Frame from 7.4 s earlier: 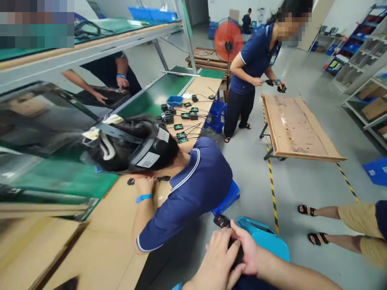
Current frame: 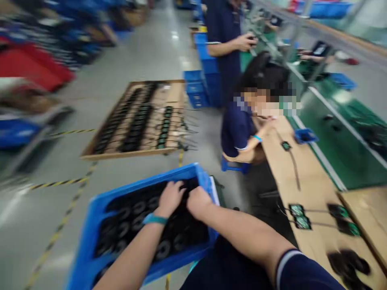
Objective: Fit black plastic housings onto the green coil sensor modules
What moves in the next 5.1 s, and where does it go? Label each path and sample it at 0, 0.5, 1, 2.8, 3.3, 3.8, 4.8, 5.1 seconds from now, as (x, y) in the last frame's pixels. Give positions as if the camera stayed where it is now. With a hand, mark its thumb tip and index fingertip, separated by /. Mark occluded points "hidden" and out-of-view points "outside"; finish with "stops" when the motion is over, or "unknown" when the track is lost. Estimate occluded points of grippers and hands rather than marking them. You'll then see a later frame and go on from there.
black plastic housing: hidden hidden hidden hidden hidden hidden (189, 237) (191, 215)
left hand: (189, 188)/(188, 185) (168, 191)/(164, 197) (176, 250)/(175, 250) unknown

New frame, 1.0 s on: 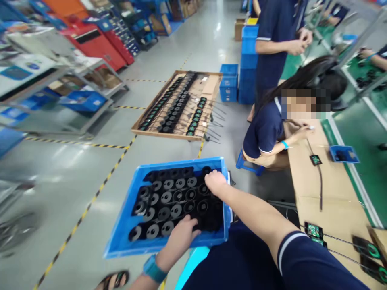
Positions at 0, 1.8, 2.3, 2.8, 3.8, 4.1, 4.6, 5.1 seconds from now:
black plastic housing: hidden hidden hidden hidden (212, 222) (220, 205) hidden hidden

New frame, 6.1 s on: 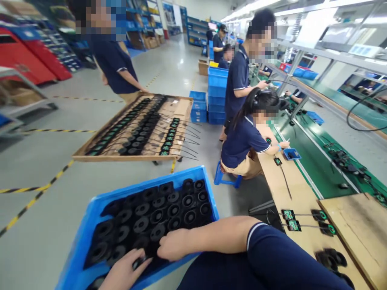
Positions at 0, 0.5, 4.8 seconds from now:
bunch of black plastic housings: (138, 263) (227, 203) hidden
left hand: (149, 259)/(143, 265) (242, 198)/(239, 198) unknown
right hand: (166, 259)/(169, 257) (234, 205)/(229, 202) (328, 195)/(333, 201)

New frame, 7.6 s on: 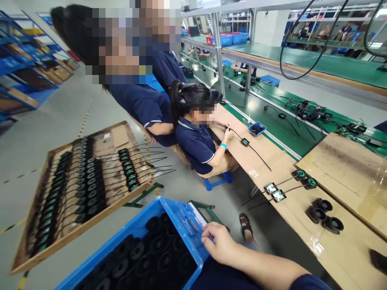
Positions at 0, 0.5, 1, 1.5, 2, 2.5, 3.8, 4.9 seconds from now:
bunch of black plastic housings: hidden hidden (161, 262) (291, 225) (367, 242) outside (382, 253) outside
right hand: (205, 242)/(203, 242) (212, 236)/(211, 238) outside/(189, 271) (299, 247)/(311, 247) outside/(384, 250) outside outside outside/(382, 253)

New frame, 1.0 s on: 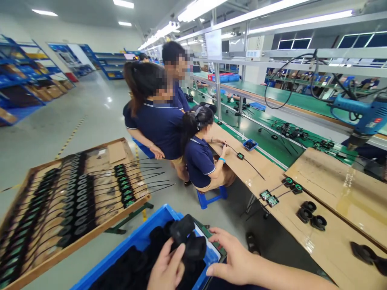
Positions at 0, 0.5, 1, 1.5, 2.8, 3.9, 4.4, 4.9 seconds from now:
bunch of black plastic housings: (187, 239) (283, 213) (339, 224) (362, 232) (354, 236) (362, 240) (316, 246) (255, 255)
left hand: (195, 241)/(191, 231) (282, 210)/(273, 209) (341, 220)/(330, 221) (361, 226)/(349, 226) (355, 227)/(344, 228) (288, 201)/(288, 203) (280, 222)/(275, 221) outside
right hand: (209, 279)/(209, 244) (290, 227)/(298, 227) (357, 225)/(352, 230) (379, 234)/(368, 237) (361, 231)/(370, 245) (356, 228)/(354, 236) unknown

